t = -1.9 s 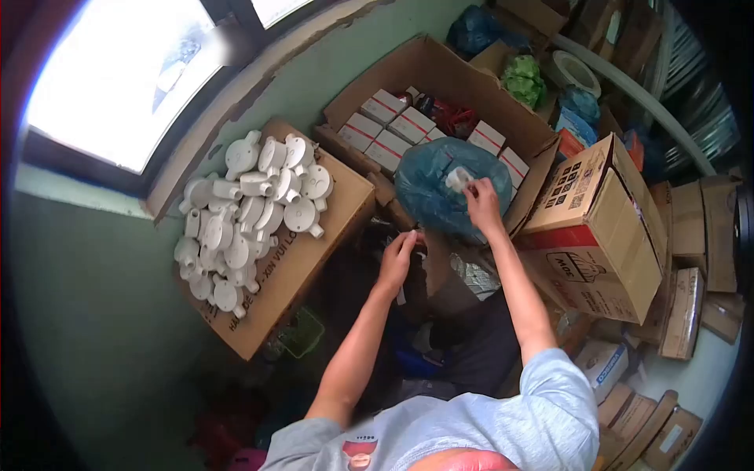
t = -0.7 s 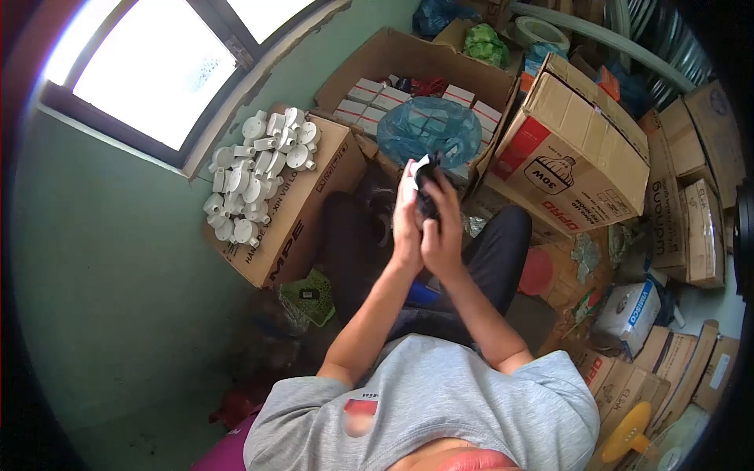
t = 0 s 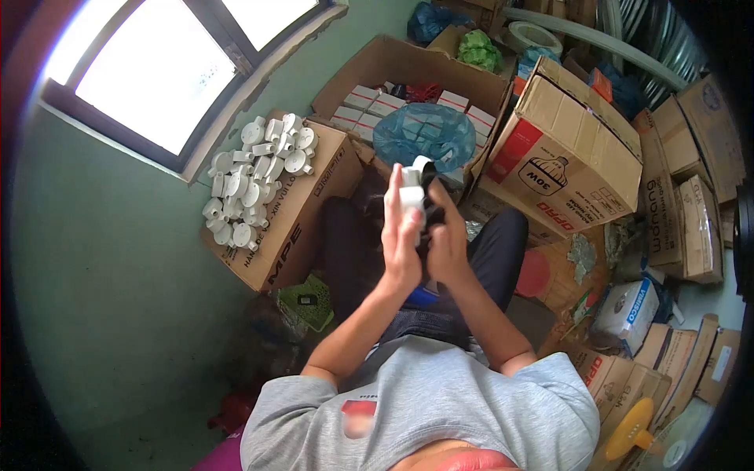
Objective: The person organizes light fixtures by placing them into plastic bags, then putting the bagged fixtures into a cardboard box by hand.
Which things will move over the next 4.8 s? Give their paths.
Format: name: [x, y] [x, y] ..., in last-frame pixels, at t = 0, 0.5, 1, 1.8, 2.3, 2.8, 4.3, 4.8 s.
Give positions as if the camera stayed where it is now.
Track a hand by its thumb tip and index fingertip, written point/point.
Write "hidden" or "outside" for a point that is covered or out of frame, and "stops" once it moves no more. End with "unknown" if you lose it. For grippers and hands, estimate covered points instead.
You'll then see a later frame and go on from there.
white round plastic junction box: [411, 198] [413, 186] [379, 194] [391, 189] [394, 198] [397, 185] [203, 204] [210, 199]
black cloth with white stripes: [430, 198] [433, 200] [393, 188] [410, 185] [425, 190] [416, 203] [444, 229] [429, 233]
left hand: [413, 209]/[394, 164] [416, 207]/[394, 158] [345, 190]/[378, 159] [395, 190]/[386, 164] [376, 188]/[396, 176] [386, 185]/[393, 170] [202, 200]/[195, 206] [204, 204]/[193, 206]
right hand: [432, 222]/[422, 184] [432, 202]/[421, 186] [393, 224]/[389, 195] [404, 206]/[409, 181] [427, 191]/[422, 178] [418, 203]/[423, 190] [462, 208]/[447, 206] [444, 211]/[429, 210]

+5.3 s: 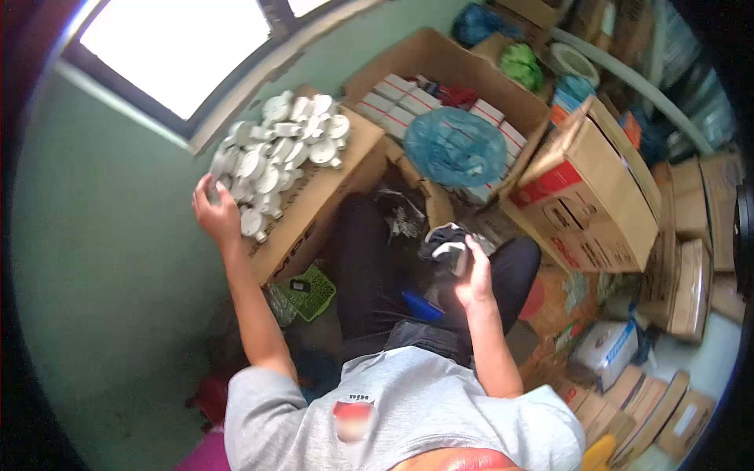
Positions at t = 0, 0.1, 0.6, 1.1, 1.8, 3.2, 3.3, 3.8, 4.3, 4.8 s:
white round plastic junction box: hidden hidden hidden hidden [483, 171] [487, 220] [472, 228] [470, 254] [470, 269] [472, 249]
black cloth with white stripes: [447, 248] [441, 245] [402, 205] [414, 209] [403, 205] [460, 236] [454, 221] [448, 241] [464, 236] [453, 221]
left hand: [217, 185]/[209, 176] [293, 197]/[286, 182] [399, 209]/[401, 197] [412, 214]/[417, 202] [402, 207]/[408, 198] [462, 230]/[474, 220] [449, 209]/[474, 193] [456, 245]/[454, 216] [467, 239]/[481, 223] [456, 222]/[468, 204]
right hand: [470, 236]/[457, 235] [465, 230]/[448, 226] [462, 152]/[461, 149] [463, 169]/[475, 164] [499, 161]/[489, 170] [498, 233]/[495, 240] [479, 243]/[478, 247] [480, 254]/[475, 267] [476, 264]/[478, 270] [473, 262]/[476, 270]

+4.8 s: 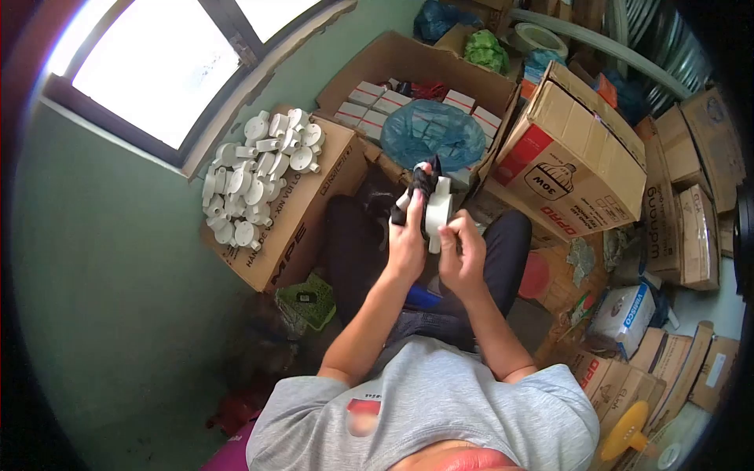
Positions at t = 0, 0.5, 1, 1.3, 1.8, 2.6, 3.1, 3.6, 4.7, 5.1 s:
white round plastic junction box: [438, 214] [424, 213] [414, 188] [432, 183] [451, 209] [474, 220] [493, 209] [494, 222] [486, 205] [465, 193]
black cloth with white stripes: [416, 192] [401, 192] [389, 222] [401, 221] [416, 235] [466, 243] [484, 246] [482, 256] [436, 202] [408, 231]
left hand: [417, 192]/[429, 174] [402, 192]/[415, 170] [402, 222]/[396, 198] [421, 222]/[404, 178] [434, 245]/[421, 194] [458, 273]/[478, 255] [471, 263]/[504, 239] [467, 257]/[499, 248] [426, 206]/[436, 179] [413, 231]/[412, 200]
right hand: [441, 226]/[447, 234] [423, 225]/[428, 235] [415, 213]/[416, 213] [433, 215]/[429, 205] [470, 206]/[450, 187] [531, 209]/[483, 188] [540, 203]/[502, 183] [542, 219]/[500, 203] [509, 185]/[484, 177] [487, 173]/[464, 166]

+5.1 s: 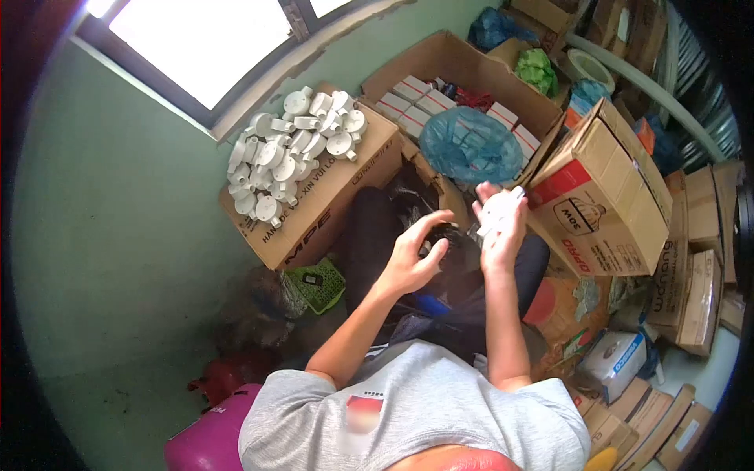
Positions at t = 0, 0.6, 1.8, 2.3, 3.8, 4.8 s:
white round plastic junction box: [500, 214] [283, 112] [281, 118] stops
white round plastic junction box: hidden hidden hidden hidden [503, 209] [505, 234]
black cloth with white stripes: [439, 243] [290, 165] [433, 221] [434, 224] [480, 203] [476, 234]
translucent blue plastic bag: [470, 146] [470, 146] [470, 146] [484, 155] [489, 148] [489, 148]
left hand: [445, 244]/[450, 213] [278, 122]/[271, 119] [443, 213]/[445, 212] [444, 215]/[445, 215] [473, 212]/[488, 184] [460, 243]/[483, 233]
right hand: [527, 201]/[505, 188] [449, 172]/[450, 171] [477, 155]/[475, 148] [507, 155]/[519, 154] [506, 204]/[502, 184] [533, 217]/[497, 192]

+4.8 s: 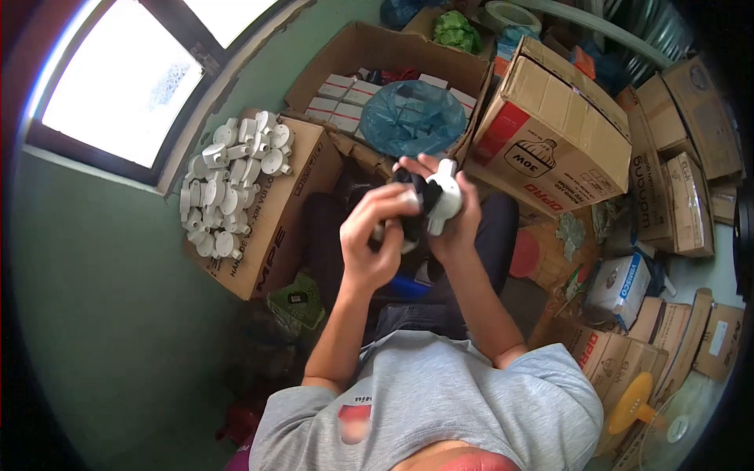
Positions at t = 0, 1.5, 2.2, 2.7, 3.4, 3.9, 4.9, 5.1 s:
white round plastic junction box: [443, 197] [438, 199] [481, 166] [466, 182] [455, 188] [445, 200] [439, 227] [434, 232]
black cloth with white stripes: [406, 206] [425, 209] [459, 220] [458, 220] [422, 195] [419, 186] [410, 193] [402, 199]
left hand: [393, 219]/[411, 202] [418, 219]/[427, 187] [441, 250]/[466, 225] [430, 246]/[456, 227] [407, 211]/[429, 188] [404, 207]/[425, 183] [407, 187]/[426, 178] [417, 208]/[436, 205]
right hand: [466, 170]/[422, 158] [463, 181]/[419, 177] [519, 151]/[479, 135] [503, 170]/[460, 158] [459, 160]/[455, 162] [473, 172]/[444, 183] [468, 190]/[436, 208] [452, 195]/[438, 213]

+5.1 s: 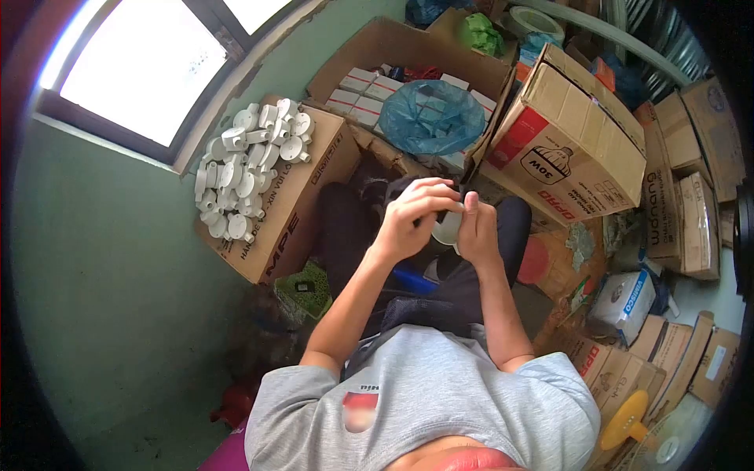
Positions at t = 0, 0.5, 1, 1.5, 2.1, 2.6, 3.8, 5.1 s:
white round plastic junction box: [448, 228] [465, 208] [485, 226] [488, 220] [407, 207] [416, 207] hidden hidden
white round plastic junction box: [291, 148] [291, 148] [291, 148] [291, 148] [291, 148] [291, 148] [291, 148] [386, 167]
black cloth with white stripes: [418, 194] [439, 212] [496, 182] [585, 131] stops
translucent blue plastic bag: [432, 117] [432, 117] [432, 117] [432, 117] [432, 117] [432, 123] [439, 191] [452, 175]
left hand: [433, 203]/[453, 201] [434, 224]/[440, 189] [493, 166]/[503, 167] [562, 143]/[558, 120] [405, 205]/[405, 199] [414, 208]/[413, 198] [388, 193]/[384, 177] [367, 179]/[370, 164]
right hand: [469, 193]/[453, 210] [456, 185]/[470, 192] [502, 207]/[492, 212] [496, 226]/[495, 214] [438, 132]/[443, 125] [425, 132]/[439, 133] [516, 170]/[514, 146] [486, 197]/[481, 169]

